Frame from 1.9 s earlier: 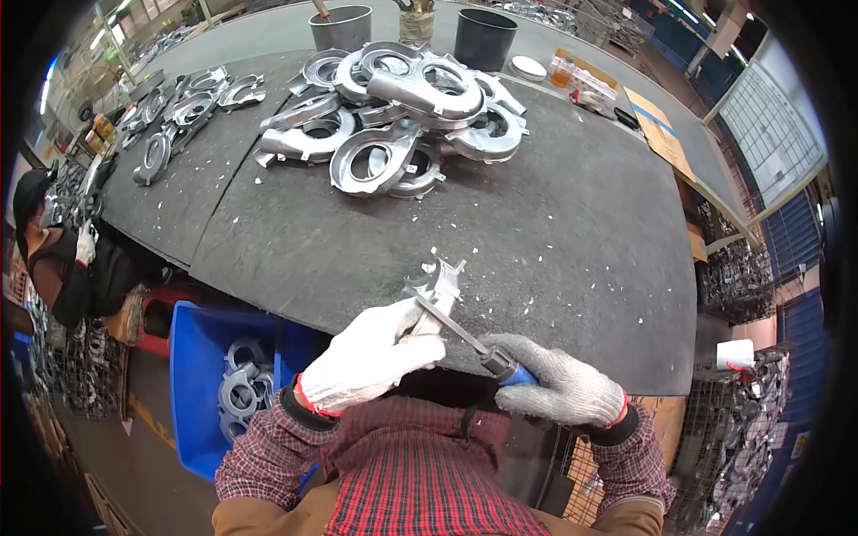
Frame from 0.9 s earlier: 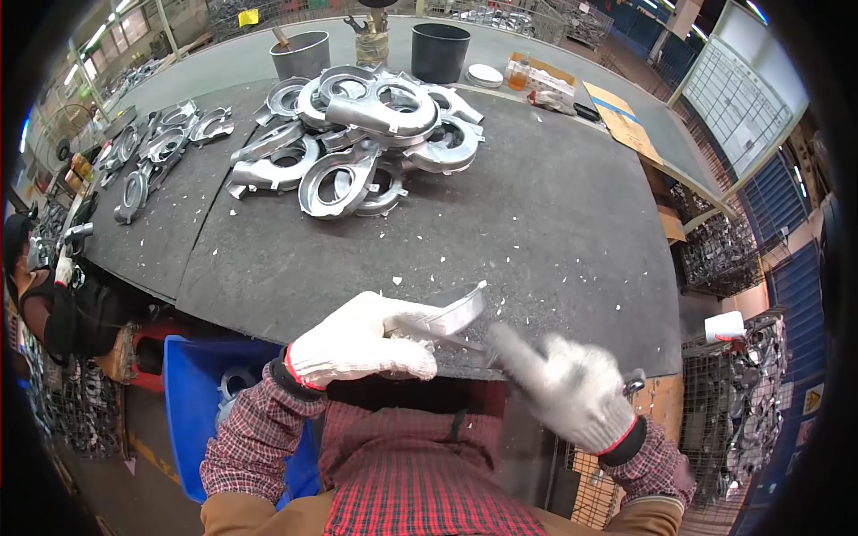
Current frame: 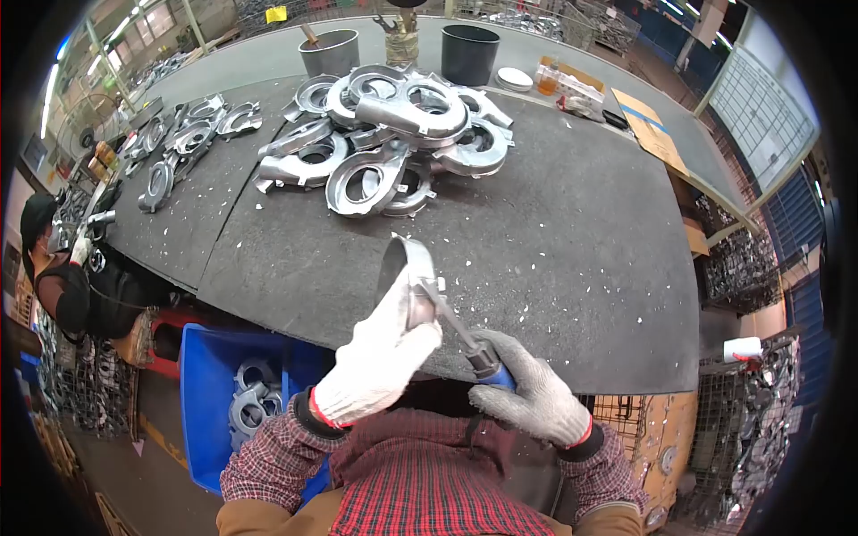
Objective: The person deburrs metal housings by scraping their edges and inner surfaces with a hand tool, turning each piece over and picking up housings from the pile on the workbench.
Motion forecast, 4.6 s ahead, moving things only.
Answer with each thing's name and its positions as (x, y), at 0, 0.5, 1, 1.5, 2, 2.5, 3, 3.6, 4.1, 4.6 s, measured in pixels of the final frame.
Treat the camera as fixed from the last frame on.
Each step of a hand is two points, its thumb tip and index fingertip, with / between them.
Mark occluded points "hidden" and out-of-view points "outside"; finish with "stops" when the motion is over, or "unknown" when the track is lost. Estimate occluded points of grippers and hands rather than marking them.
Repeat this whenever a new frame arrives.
blue-handled file tool: (480, 356) (485, 362) (493, 352) (494, 361) (482, 358) (499, 345) (484, 367) (482, 373) (487, 393) (470, 367)
silver metal housing: (409, 284) (422, 288) (449, 297) (442, 308) (429, 313) (427, 319) (425, 318) (431, 347) (405, 308) (408, 337)
left hand: (431, 330)/(425, 280) (445, 335)/(441, 287) (445, 342)/(459, 322) (433, 350)/(451, 333) (440, 370)/(435, 318) (436, 351)/(444, 318) (431, 358)/(442, 336) (410, 392)/(441, 351) (425, 387)/(434, 327) (421, 340)/(424, 298)
right hand: (470, 403)/(472, 337) (479, 397)/(489, 332) (500, 382)/(500, 331) (495, 394)/(493, 335) (490, 383)/(489, 334) (508, 374)/(502, 318) (496, 398)/(487, 337) (526, 399)/(498, 349) (495, 436)/(476, 375) (472, 403)/(470, 341)

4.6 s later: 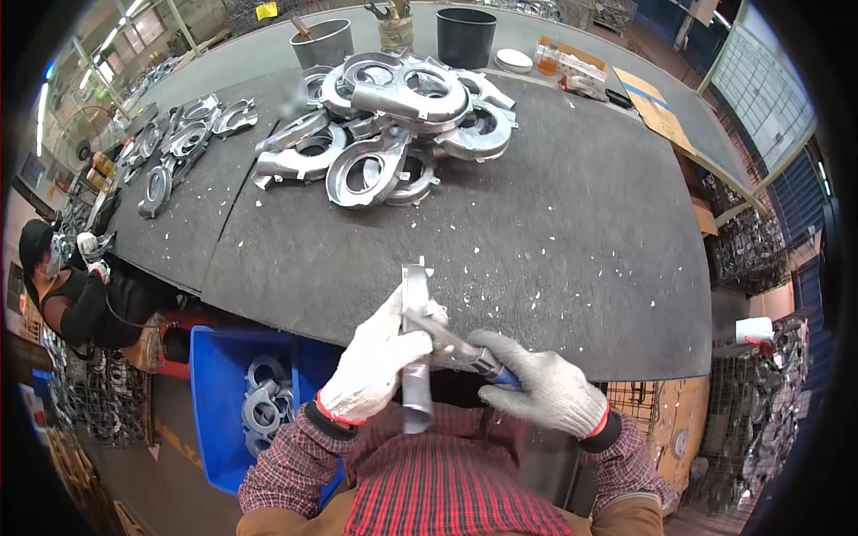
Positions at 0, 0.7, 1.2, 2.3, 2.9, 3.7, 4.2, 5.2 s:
blue-handled file tool: (483, 360) (480, 353) (497, 339) (493, 368) (479, 369) (500, 364) (544, 320) (482, 363)
silver metal housing: (417, 332) (448, 317) (484, 282) (444, 321) (445, 315) (223, 398) (234, 401) (255, 408)
silver metal housing: (421, 91) (421, 91) (421, 91) (421, 91) (421, 91) (421, 91) (424, 94) (428, 299)
left hand: (430, 335)/(432, 290) (437, 313)/(441, 280) (429, 355)/(440, 315) (411, 367)/(438, 327) (419, 400)/(447, 312) (279, 416)/(259, 365) (457, 136)/(446, 94) (368, 287)/(369, 261)
right hand: (485, 397)/(481, 333) (476, 379)/(485, 319) (484, 361)/(478, 302) (509, 400)/(494, 341) (500, 402)/(484, 346) (504, 401)/(503, 347) (527, 348)/(553, 314) (502, 399)/(486, 346)

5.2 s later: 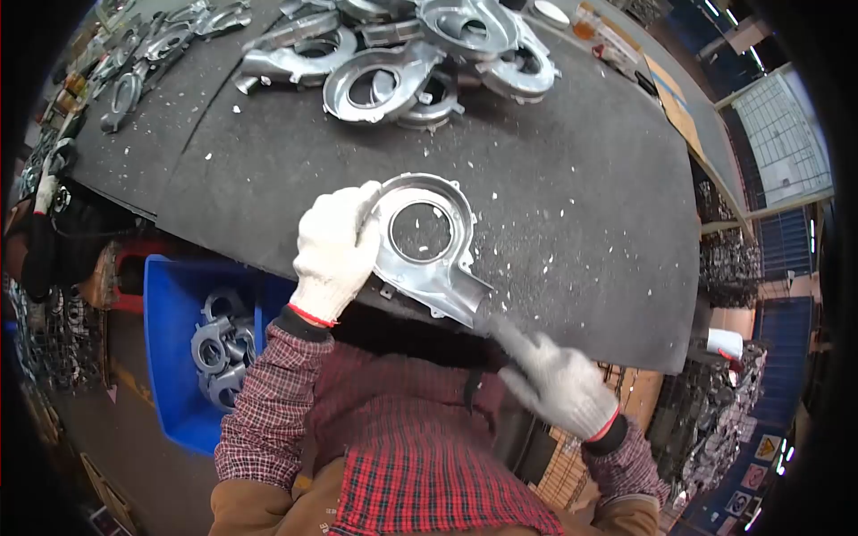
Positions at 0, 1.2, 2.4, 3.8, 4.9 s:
blue-handled file tool: (493, 330) (463, 283) (483, 238) (496, 319) (477, 316)
silver metal housing: (424, 241) (426, 250) (439, 248) (421, 220) (441, 212)
left hand: (364, 220)/(371, 188) (362, 222)/(367, 204) (443, 314)/(432, 294) (413, 205)/(411, 226) (430, 223)/(436, 193)
right hand: (510, 373)/(502, 311) (471, 335)/(446, 278) (507, 286)/(493, 231) (530, 326)/(458, 301) (500, 354)/(466, 309)

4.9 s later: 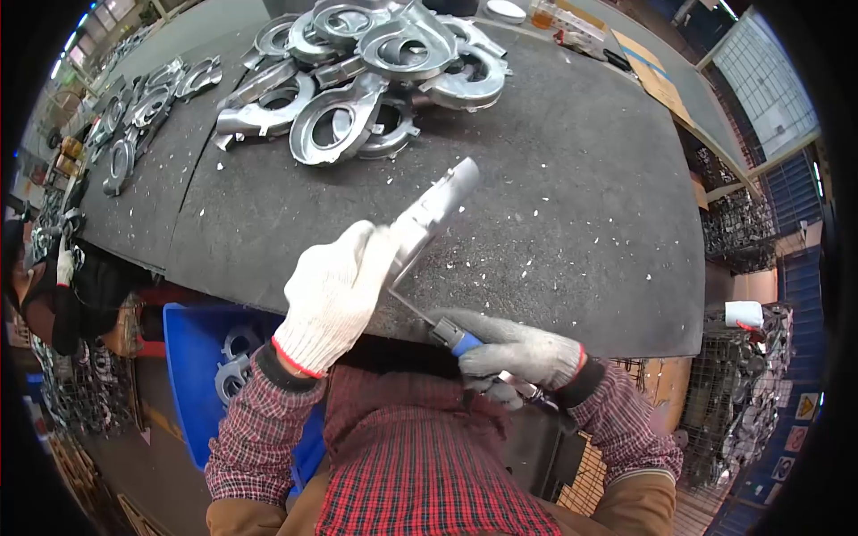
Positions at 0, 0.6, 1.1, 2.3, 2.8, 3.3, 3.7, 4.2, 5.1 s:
blue-handled file tool: (446, 331) (529, 333) (463, 372) (466, 370) (465, 381) (457, 393) (462, 386) (475, 361) (470, 349)
silver metal housing: (409, 234) (398, 364) (388, 375) (390, 373) (391, 375) (392, 370) (394, 367) (422, 343) (387, 256)
left hand: (377, 252)/(379, 224) (404, 403)/(399, 334) (392, 380)/(391, 338) (395, 389)/(390, 339) (398, 389)/(394, 334) (397, 383)/(405, 353) (414, 426)/(406, 404) (412, 408)/(416, 374) (423, 337)/(393, 249)
right hand: (468, 365)/(440, 325) (521, 371)/(535, 297) (476, 394)/(465, 340) (478, 396)/(468, 345) (471, 414)/(458, 364) (464, 424)/(449, 371) (482, 412)/(459, 356) (512, 388)/(486, 337) (481, 381)/(466, 315)

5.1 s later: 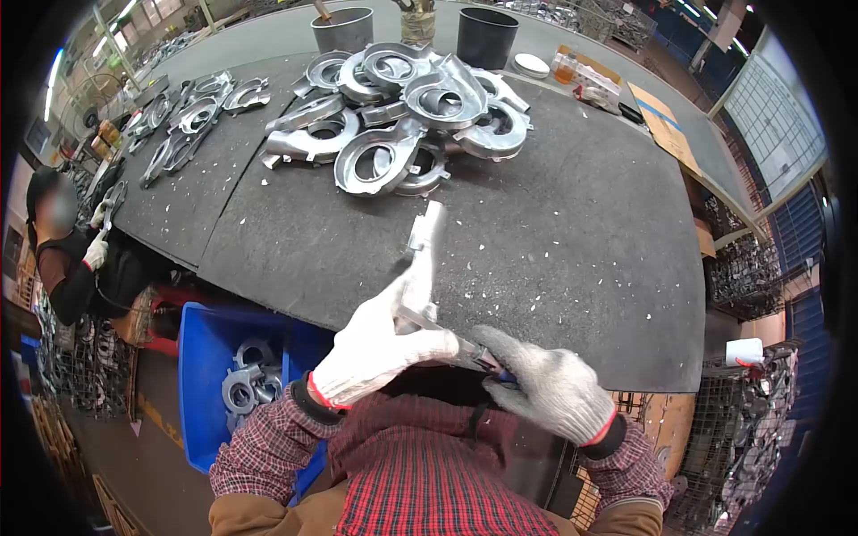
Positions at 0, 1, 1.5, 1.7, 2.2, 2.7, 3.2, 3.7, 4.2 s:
blue-handled file tool: (483, 359) (498, 357) (501, 336) (484, 360) (496, 366) (479, 360) (503, 339) (496, 365) (520, 342)
silver metal housing: (420, 275) (441, 295) (437, 286) (439, 290) (444, 297) (415, 289) (438, 289) (437, 294) (458, 292)
left hand: (444, 344)/(424, 270) (444, 345)/(454, 320) (442, 351)/(450, 306) (436, 342)/(447, 317) (429, 353)/(449, 328) (434, 346)/(428, 301) (449, 340)/(453, 319) (439, 344)/(450, 319) (437, 365)/(454, 313)
right hand: (490, 390)/(481, 329) (500, 388)/(495, 327) (496, 369)/(504, 308) (492, 389)/(488, 332) (503, 386)/(491, 329) (483, 387)/(486, 331) (504, 369)/(506, 308) (496, 402)/(482, 338) (521, 375)/(521, 310)

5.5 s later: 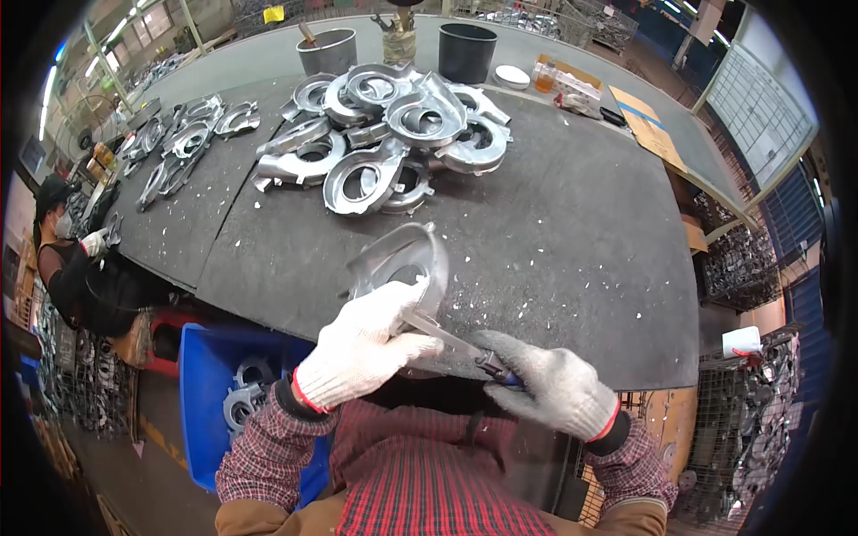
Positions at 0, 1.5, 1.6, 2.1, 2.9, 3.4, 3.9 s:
blue-handled file tool: (488, 360) (493, 358) (490, 374) (476, 369) (477, 359) (472, 375) (485, 390)
silver metal housing: (404, 275) (441, 317) (441, 314) (407, 310) (416, 323) (414, 332) (405, 343)
left hand: (429, 347)/(424, 299) (428, 346)/(448, 337) (435, 359)/(454, 342) (432, 361)/(434, 313) (430, 356)/(439, 334) (426, 375)/(429, 354) (405, 382)/(396, 338)
right hand: (487, 399)/(483, 335) (498, 389)/(492, 329) (493, 412)/(481, 350) (476, 395)/(474, 338) (486, 379)/(478, 325) (478, 410)/(464, 352) (491, 429)/(467, 364)

